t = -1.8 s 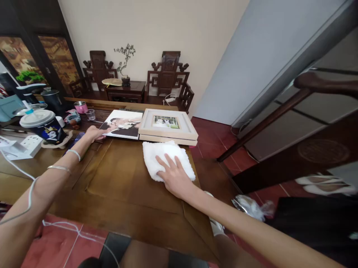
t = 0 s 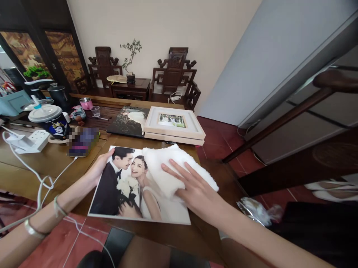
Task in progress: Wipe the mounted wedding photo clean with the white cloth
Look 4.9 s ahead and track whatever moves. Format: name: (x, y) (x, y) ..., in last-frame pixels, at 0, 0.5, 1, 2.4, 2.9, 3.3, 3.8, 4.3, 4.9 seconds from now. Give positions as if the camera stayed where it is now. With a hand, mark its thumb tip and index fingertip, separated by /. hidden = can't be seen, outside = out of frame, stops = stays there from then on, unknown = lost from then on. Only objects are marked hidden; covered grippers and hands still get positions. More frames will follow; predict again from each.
mounted wedding photo of smiling couple: (142, 183) (147, 174) (148, 173) (151, 171) stops
white cloth: (177, 170) (179, 173) (176, 169) (176, 152) (184, 214) (176, 154) (178, 210) (175, 161) (163, 157)
left hand: (119, 150)/(124, 155) (129, 143)/(129, 149) (133, 154)/(120, 153) (131, 170)/(134, 154) (129, 165)/(133, 152) stops
right hand: (177, 188)/(176, 196) (174, 189)/(173, 193) (173, 184)/(171, 189) (186, 166)/(169, 163) (186, 253)/(162, 231) (183, 169)/(163, 165) (179, 248)/(158, 232) (178, 178)/(161, 172) (155, 176)/(147, 169)

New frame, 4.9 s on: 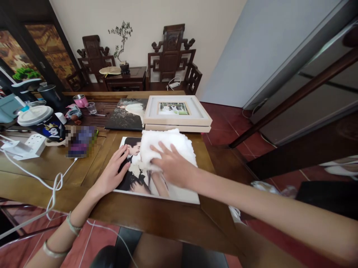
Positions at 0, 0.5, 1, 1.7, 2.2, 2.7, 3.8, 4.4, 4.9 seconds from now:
white cloth: (167, 150) (166, 204) (155, 143) (170, 159) (142, 181) (170, 152) (197, 201) (184, 145) (188, 193)
left hand: (130, 163)/(133, 148) (128, 161)/(133, 148) (128, 162)/(133, 149) (128, 162)/(132, 148) (114, 155)/(121, 141) (130, 163)/(134, 152) (133, 162)/(136, 151) stops
right hand: (160, 172)/(151, 165) (155, 245)/(143, 230) (152, 159)/(139, 154) (165, 183)/(152, 175) (138, 210)/(128, 206) (173, 173)/(155, 170) (201, 222)/(184, 227) (195, 155)/(174, 155) (186, 227)/(168, 216)

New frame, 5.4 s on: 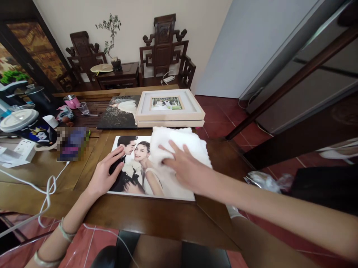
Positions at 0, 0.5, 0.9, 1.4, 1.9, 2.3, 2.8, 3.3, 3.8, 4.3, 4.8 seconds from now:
white cloth: (178, 150) (168, 172) (163, 149) (154, 171) (155, 167) (148, 179) (132, 171) (153, 152) (129, 139) (176, 146) (177, 157)
left hand: (125, 162)/(128, 151) (123, 165)/(128, 152) (121, 165)/(126, 154) (120, 165)/(126, 153) (121, 165)/(125, 152) (119, 164)/(126, 152) (101, 160)/(109, 143) (122, 165)/(126, 153) (123, 164)/(127, 154) stops
right hand: (184, 173)/(161, 166) (173, 194)/(149, 190) (162, 167)/(147, 162) (160, 194)/(138, 191) (154, 198)/(135, 188) (148, 204)/(130, 199) (128, 200)/(116, 199) (158, 169)/(144, 170) (128, 151)/(121, 152) (184, 160)/(166, 161) (186, 176)/(165, 175)

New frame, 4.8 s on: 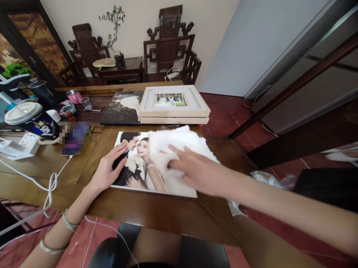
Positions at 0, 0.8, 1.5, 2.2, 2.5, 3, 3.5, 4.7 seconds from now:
white cloth: (180, 153) (182, 180) (183, 205) (180, 161) (179, 198) (165, 140) (159, 187) (157, 139)

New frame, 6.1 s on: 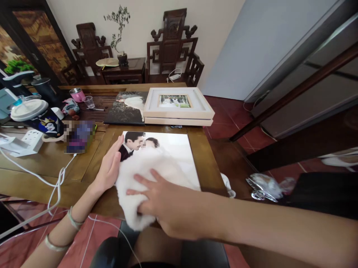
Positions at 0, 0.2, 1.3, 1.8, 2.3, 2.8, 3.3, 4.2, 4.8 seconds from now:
white cloth: (152, 185) (172, 186) (193, 150) (186, 143) (186, 144) (186, 146) (189, 195) (174, 205) (163, 136)
left hand: (120, 151)/(126, 137) (131, 157)/(134, 144) (133, 157)/(135, 146) (136, 157)/(138, 145) (135, 157)/(137, 145) (136, 157)/(138, 145) (135, 157)/(137, 144) stops
right hand: (159, 214)/(136, 217) (183, 215)/(160, 219) (205, 175)/(182, 172) (199, 160)/(177, 159) unknown

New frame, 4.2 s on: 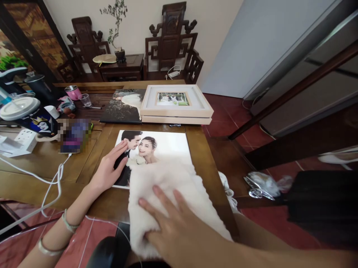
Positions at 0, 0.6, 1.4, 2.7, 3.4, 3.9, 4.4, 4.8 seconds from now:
white cloth: (171, 208) (160, 136) (153, 135) (139, 182) (133, 130) (168, 131) (186, 144) (181, 163)
left hand: (129, 158)/(132, 144) (128, 158)/(131, 145) (128, 158)/(131, 145) (104, 151)/(116, 136) (128, 159)/(132, 153) (128, 159)/(132, 148) stops
right hand: (162, 249)/(145, 234) (153, 154)/(142, 148) (151, 153)/(135, 148) (137, 211)/(121, 206) (138, 147)/(121, 146) (181, 148)/(163, 152) (190, 162)/(169, 161) (190, 188)/(164, 184)

